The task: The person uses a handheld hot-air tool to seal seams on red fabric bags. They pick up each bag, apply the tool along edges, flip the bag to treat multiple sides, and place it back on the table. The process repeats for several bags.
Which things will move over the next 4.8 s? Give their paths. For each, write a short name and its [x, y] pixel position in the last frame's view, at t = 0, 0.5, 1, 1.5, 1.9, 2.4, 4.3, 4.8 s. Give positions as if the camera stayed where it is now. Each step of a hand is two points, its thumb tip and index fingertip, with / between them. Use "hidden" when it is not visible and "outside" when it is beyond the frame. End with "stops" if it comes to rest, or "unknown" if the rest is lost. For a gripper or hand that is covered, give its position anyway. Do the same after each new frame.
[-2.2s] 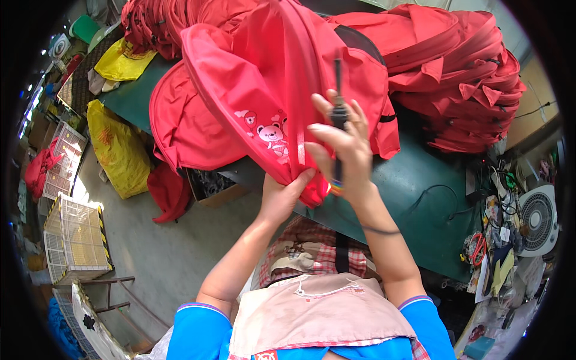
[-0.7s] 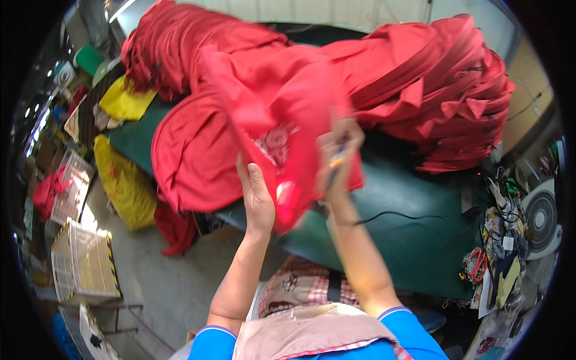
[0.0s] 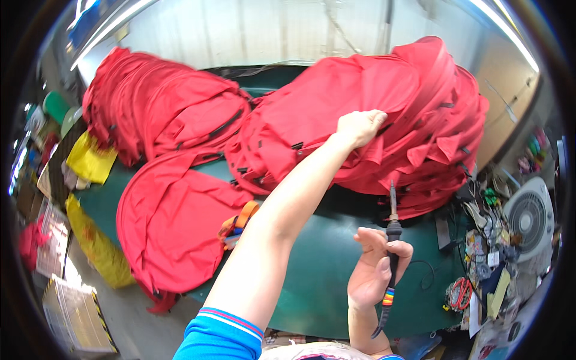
soldering iron with striped handle: [393, 238] [307, 258] [290, 262] [341, 235] [313, 243] [302, 323] [307, 310] [197, 167]
red fabric canopy with bear print: [333, 112] [335, 144] stops
red fabric canopy with bear print: [176, 220] [189, 214] [214, 226] [215, 218] [218, 214] [220, 218] [237, 225] [229, 282]
left hand: [386, 120]/[380, 113] [147, 255]/[136, 251] [281, 288]/[273, 271] [221, 280]/[214, 261] [266, 282]/[259, 260] [265, 278]/[259, 265] [260, 278]/[247, 264] outside/[243, 346]
right hand: [387, 262]/[390, 245] [297, 270]/[301, 258] [240, 275]/[264, 271] [304, 230]/[331, 235] [286, 243]/[302, 230] [292, 314]/[284, 306] [286, 307]/[280, 304] [203, 178]/[187, 155]

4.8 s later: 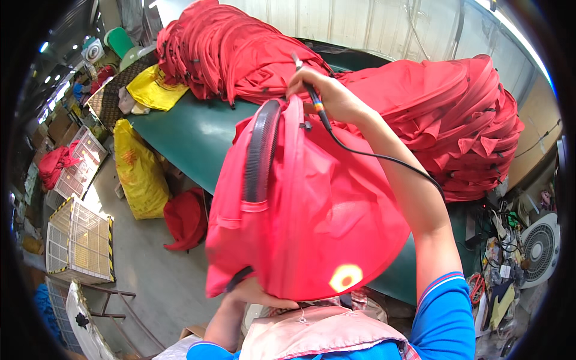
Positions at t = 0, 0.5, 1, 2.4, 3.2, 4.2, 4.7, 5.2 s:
soldering iron with striped handle: [311, 92] [397, 85] [353, 138] [363, 239] [371, 258] [440, 211] [446, 228] [449, 220]
red fabric canopy with bear print: [301, 202] [280, 125] [283, 138] [304, 148] [310, 147] [334, 141] [420, 65] [410, 97]
left hand: [292, 301]/[294, 273] [318, 209]/[307, 185] [322, 211]/[312, 188] [322, 213]/[315, 199] [309, 197]/[308, 190] [332, 183]/[318, 160] [429, 70]/[428, 82] [413, 110]/[415, 90]
right hand: [312, 102]/[307, 80] [355, 86]/[372, 74] [328, 145]/[341, 132] [347, 228]/[337, 227] [355, 243]/[352, 226] [447, 208]/[437, 195] [447, 224]/[439, 221] [455, 221]/[446, 216]

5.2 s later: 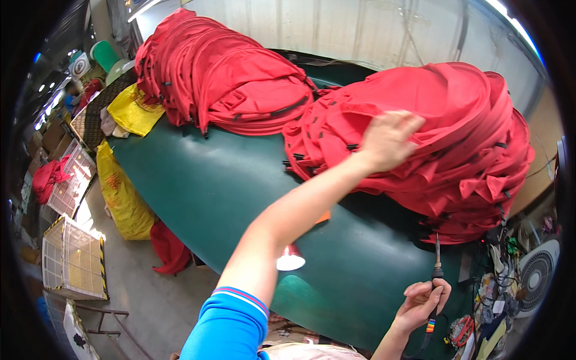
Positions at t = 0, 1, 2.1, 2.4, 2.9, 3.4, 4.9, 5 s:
soldering iron with striped handle: [436, 286] [405, 236] [408, 250] [402, 259] [292, 257] [297, 263] [341, 231] [377, 274]
red fabric canopy with bear print: [259, 94] [255, 101] [239, 121] [213, 151] [200, 159] [200, 149] [255, 200] [251, 202]
red fabric canopy with bear print: hidden hidden [241, 143] [221, 171] [213, 172] [151, 180] stops
red fabric canopy with bear print: hidden hidden [240, 156] [221, 185] [216, 184] hidden hidden hidden
left hand: [408, 144]/[412, 119] [245, 149]/[230, 144] [195, 153]/[181, 145] [173, 199]/[157, 197] [194, 200]/[165, 202] [179, 183]/[160, 174] [294, 273]/[287, 247] [291, 271]/[285, 247]
right hand: [443, 288]/[434, 280] [407, 236]/[400, 233] [407, 248]/[403, 243] [401, 256]/[394, 254] [282, 249]/[283, 241] [288, 252]/[291, 249] [319, 234]/[336, 231] [354, 270]/[363, 253]

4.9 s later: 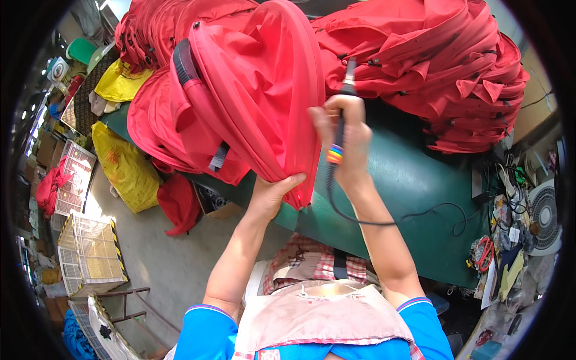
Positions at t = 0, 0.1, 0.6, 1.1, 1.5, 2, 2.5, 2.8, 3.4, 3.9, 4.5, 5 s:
soldering iron with striped handle: [344, 108] [391, 145] [339, 213] [348, 184] [350, 185] [340, 236] [337, 228] [358, 204] outside [370, 44] [373, 190] [328, 221]
red fabric canopy with bear print: [252, 94] [249, 98] [253, 102] [263, 109] [272, 119] [277, 119] [274, 120] [273, 121] [213, 132] [217, 98] [264, 104] [276, 105]
left hand: [302, 176]/[292, 153] [299, 175]/[290, 153] [303, 172]/[292, 155] [291, 186]/[279, 169] [283, 186]/[259, 164] [293, 167]/[273, 149] [297, 168]/[278, 155] [299, 175]/[276, 156] [164, 212]/[151, 200] [233, 154]/[252, 134] [292, 176]/[279, 151] [299, 174]/[289, 158]
right hand: [322, 115]/[338, 108] [365, 143]/[371, 125] [328, 195]/[319, 189] [319, 168]/[328, 155] [328, 176]/[344, 166] [325, 228]/[317, 214] [319, 214]/[311, 206] [334, 200]/[325, 202] [278, 24]/outside [337, 24]/outside [358, 202]/[351, 161] [316, 206]/[308, 195]

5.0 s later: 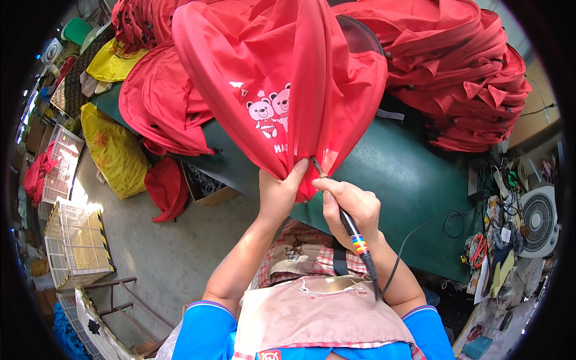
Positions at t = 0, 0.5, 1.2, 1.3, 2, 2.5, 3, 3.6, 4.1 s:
soldering iron with striped handle: [340, 209] [357, 143] [333, 221] [327, 222] [465, 180] [465, 189] [410, 150] [365, 113] [373, 94]
red fabric canopy with bear print: [284, 85] [275, 92] [303, 80] [308, 80] [341, 45] [432, 19] [411, 23] stops
red fabric canopy with bear print: [162, 103] [162, 103] [162, 103] [162, 103] [162, 103] [162, 103] [187, 74] [293, 45] [286, 72]
left hand: [305, 159]/[294, 142] [278, 163]/[270, 148] [295, 145]/[294, 136] [301, 148]/[300, 139] [379, 81]/[374, 71] [453, 42]/[448, 36] [177, 117]/[153, 115] [319, 178]/[301, 156] [301, 162]/[292, 136]
right hand: [327, 193]/[320, 181] [336, 133]/[342, 132] [320, 204]/[308, 194] [312, 203]/[304, 193] [469, 179]/[461, 169] [471, 189]/[462, 182] [414, 149]/[402, 142] [322, 113]/[344, 122] [336, 87]/[361, 96]

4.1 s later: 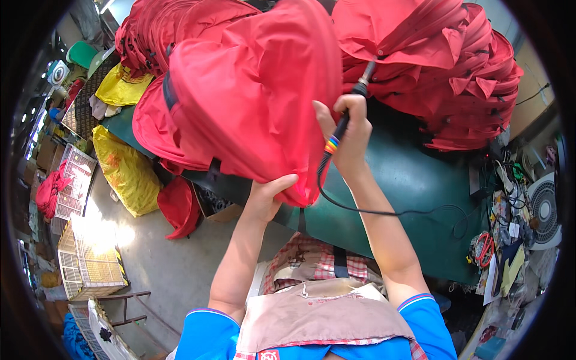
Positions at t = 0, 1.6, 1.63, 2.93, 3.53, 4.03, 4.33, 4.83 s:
soldering iron with striped handle: [352, 106] [348, 184] [348, 184] [282, 25] outside [328, 97] [393, 154] [333, 226]
red fabric canopy with bear print: [261, 99] [285, 121] [286, 121] [243, 155] [148, 126] [241, 110] [263, 115] [269, 115]
left hand: [293, 176]/[286, 152] [288, 177]/[263, 154] [290, 175]/[263, 152] [271, 275]/[262, 212] [260, 164]/[263, 135] [298, 179]/[289, 157] [294, 176]/[285, 157] [301, 175]/[294, 159]
right hand: [316, 104]/[340, 110] [324, 170]/[345, 158] [325, 169]/[346, 158] [261, 51]/[255, 18] outside [302, 104]/[309, 91] [362, 153]/[374, 130] [322, 212]/[310, 204]

